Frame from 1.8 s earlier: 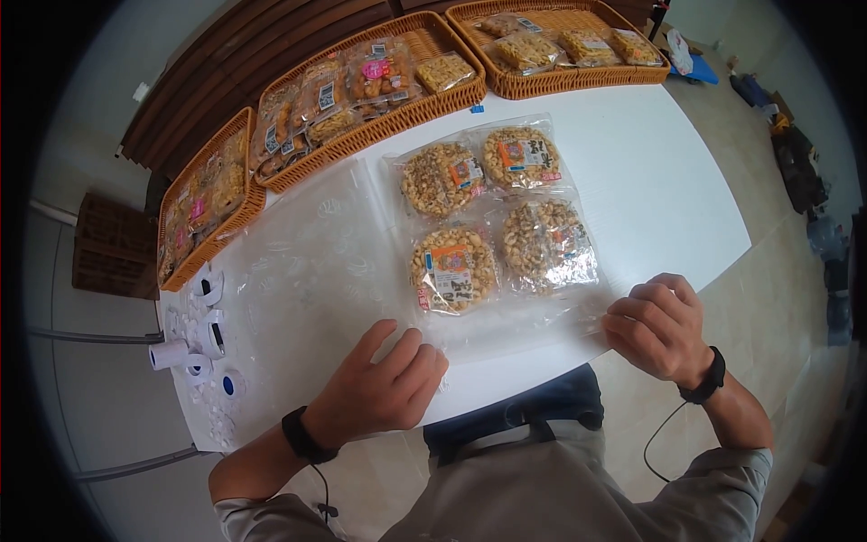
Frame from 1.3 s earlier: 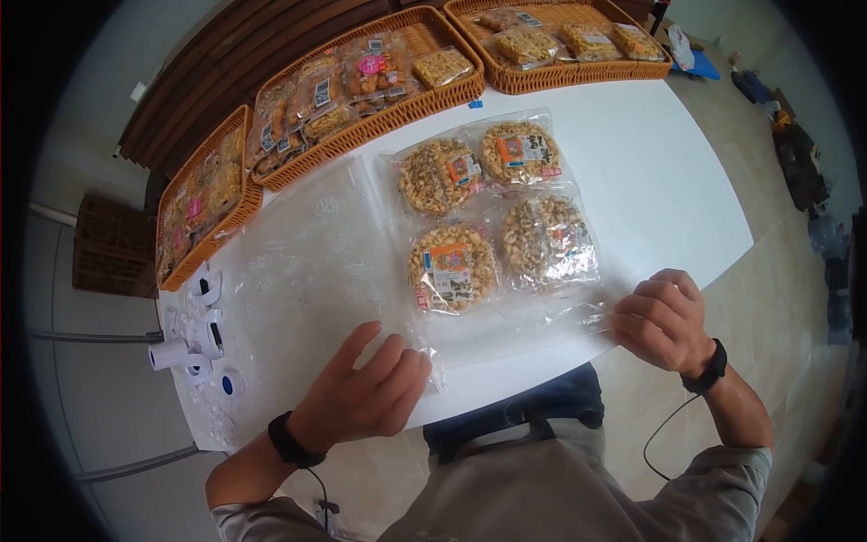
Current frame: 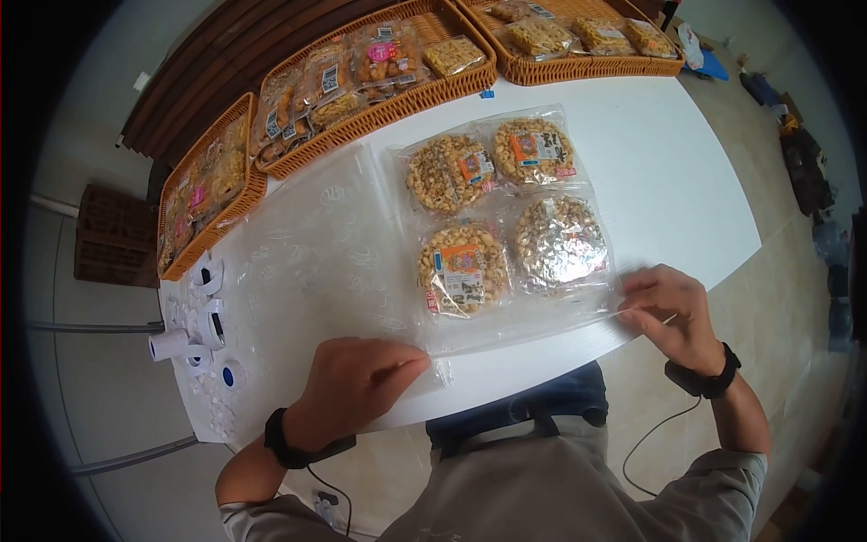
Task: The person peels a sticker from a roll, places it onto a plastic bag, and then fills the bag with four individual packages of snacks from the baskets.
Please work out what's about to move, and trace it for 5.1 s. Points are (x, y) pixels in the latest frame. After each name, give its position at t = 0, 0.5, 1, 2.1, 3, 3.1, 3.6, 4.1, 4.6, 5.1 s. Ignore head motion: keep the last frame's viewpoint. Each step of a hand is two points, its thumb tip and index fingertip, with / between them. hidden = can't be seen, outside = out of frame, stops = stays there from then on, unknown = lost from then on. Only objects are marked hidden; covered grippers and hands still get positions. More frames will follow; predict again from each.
left hand: (418, 367)/(416, 361) (420, 343)/(412, 357) (422, 329)/(400, 336) (444, 374)/(461, 343) (472, 356)/(480, 344) (472, 353)/(480, 345) (480, 347)/(480, 340) (475, 346)/(465, 346) (460, 333)/(457, 347) (460, 333)/(456, 343)
right hand: (627, 317)/(630, 316) (619, 302)/(635, 313) (614, 295)/(635, 304) (616, 346)/(620, 315) (618, 300)/(643, 296) (621, 298)/(646, 294) (626, 293)/(650, 290) (636, 295)/(658, 289) (666, 291)/(665, 271) (640, 297)/(633, 243)

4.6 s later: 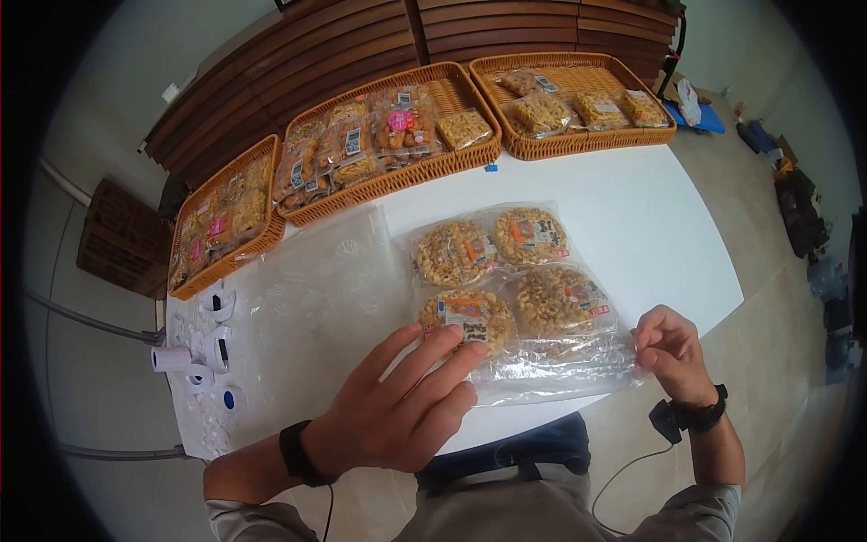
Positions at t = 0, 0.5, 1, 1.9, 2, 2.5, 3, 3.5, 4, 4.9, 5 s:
clear plastic bag of four round snack packs: (509, 289) (509, 288) (501, 293) (496, 301) (496, 301) (499, 299) (502, 298) (501, 298) (502, 298) (553, 298) (550, 290)
left hand: (454, 385)/(451, 396) (454, 385)/(450, 392) (448, 380)/(444, 378) (431, 413)/(432, 405) (427, 410)/(432, 397) (416, 397)/(418, 392) (444, 424)/(452, 419) (464, 407)/(470, 395) (463, 408)/(473, 394) (468, 330)/(459, 330) (448, 267)/(443, 293)
right hand: (639, 353)/(639, 336) (616, 358)/(611, 311) (616, 359)/(601, 333) (586, 452)/(601, 363) (584, 452)/(595, 379) (589, 394)/(604, 399) (592, 382)/(610, 378) (593, 380)/(610, 378) (596, 382)/(613, 375) (613, 357)/(602, 355) (609, 347)/(593, 333)

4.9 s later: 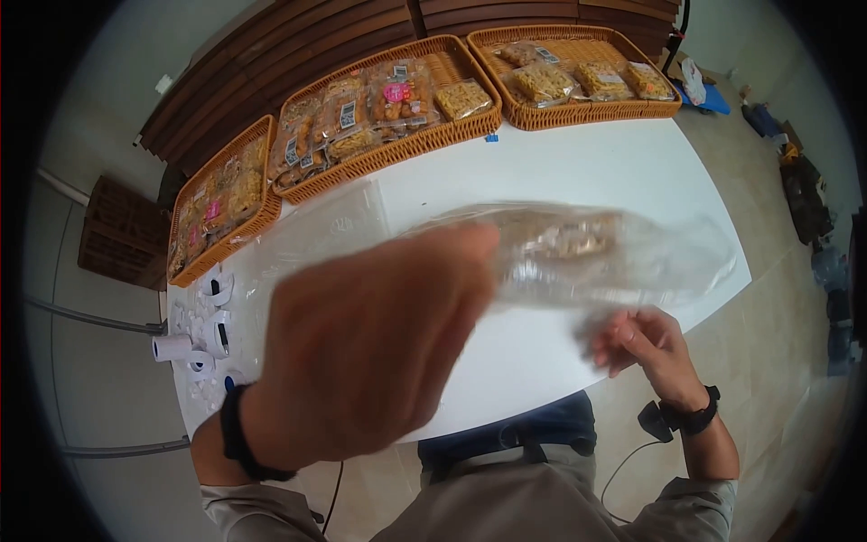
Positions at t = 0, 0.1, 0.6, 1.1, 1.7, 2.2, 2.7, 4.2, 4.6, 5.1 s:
clear plastic bag of four round snack packs: (555, 251) (553, 237) (630, 124) (510, 221) (540, 243) (545, 259) (531, 245) (627, 198) (642, 191) (640, 188)
left hand: (461, 287)/(452, 289) (434, 210)/(431, 244) (322, 90)/(360, 133) (331, 155)/(365, 183) (400, 228)/(429, 228) (423, 240)/(453, 233) (418, 250)/(447, 239) (565, 179)/(570, 191) (556, 155)/(551, 175) (551, 157)/(549, 156)
right hand: (620, 329)/(609, 328) (616, 318)/(599, 305) (610, 293)/(567, 269) (596, 271)/(533, 259) (614, 265)/(578, 252) (616, 260)/(592, 244) (608, 216)/(596, 216) (693, 190)/(692, 182) (641, 273)/(658, 214) (589, 311)/(576, 265)

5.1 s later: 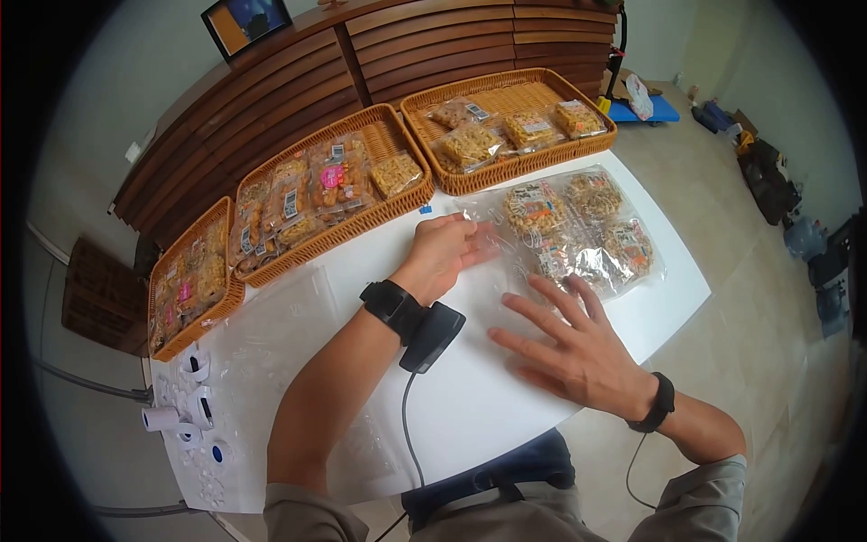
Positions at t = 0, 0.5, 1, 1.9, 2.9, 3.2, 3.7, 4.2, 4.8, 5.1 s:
left hand: (479, 222)/(478, 220) (485, 233)/(464, 223) (409, 275)/(412, 256) (359, 304)/(378, 293) (357, 309)/(376, 296) unknown
right hand: (525, 367)/(503, 330) (541, 365)/(528, 349) outside (517, 370)/(519, 330) (420, 237)/(435, 226) (460, 134)/(469, 130) (364, 334)/(343, 309) (374, 485)/(343, 450) stops

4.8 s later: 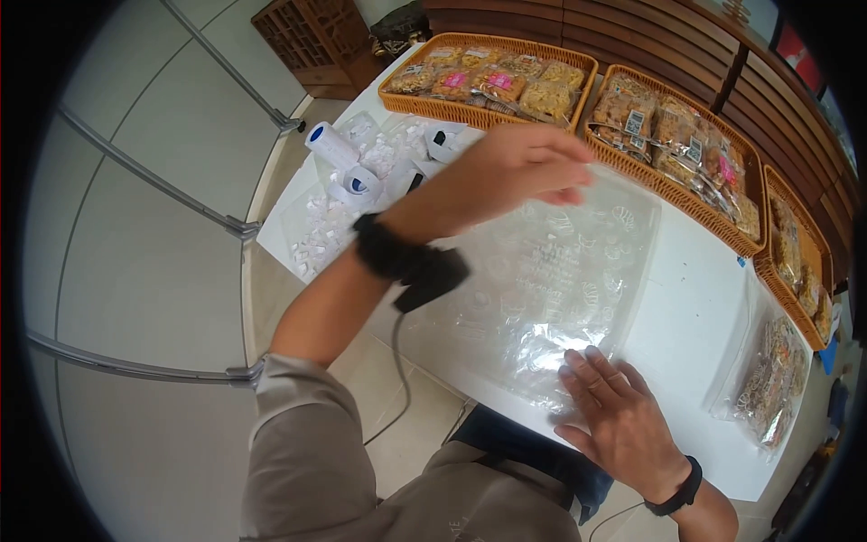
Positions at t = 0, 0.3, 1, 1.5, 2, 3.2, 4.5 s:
left hand: (577, 171)/(587, 163) (351, 221)/(354, 210) (357, 257)/(359, 239) (357, 247)/(355, 233) (351, 218)/(350, 213) (350, 217)/(347, 213) (348, 226)/(347, 224)

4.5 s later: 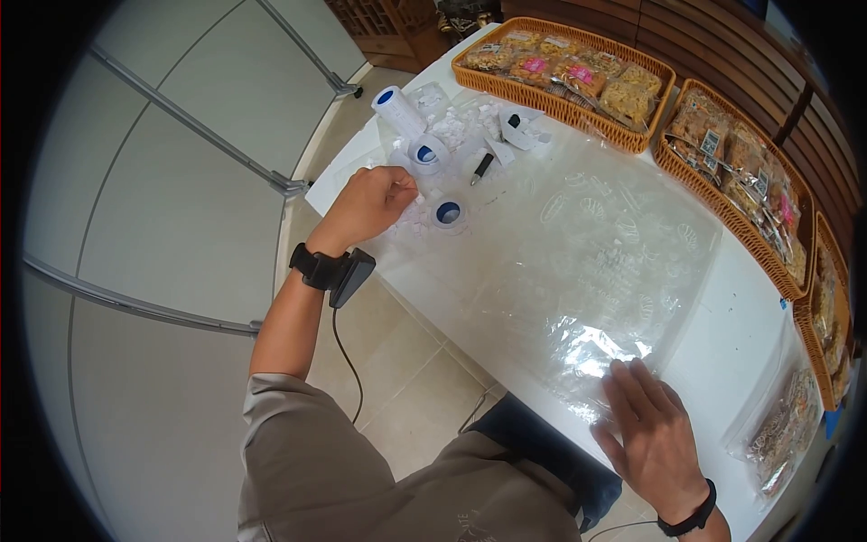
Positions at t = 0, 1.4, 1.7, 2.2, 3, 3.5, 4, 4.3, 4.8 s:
small white sticker: (410, 198) (731, 440) (727, 441) (726, 438) (726, 437) (724, 438) (724, 438) (725, 443) (787, 445)
left hand: (410, 196)/(408, 195) (729, 436)/(724, 436) (724, 440)/(718, 439) (722, 433)/(718, 434) (721, 433)/(716, 433) stops
right hand: (605, 427)/(615, 383) (727, 461)/(740, 444) (724, 459)/(738, 447) (724, 457)/(732, 447) (727, 451)/(729, 449) (722, 454)/(724, 449) (726, 452)/(726, 449) (733, 454)/(727, 454) (792, 446)/(781, 463)

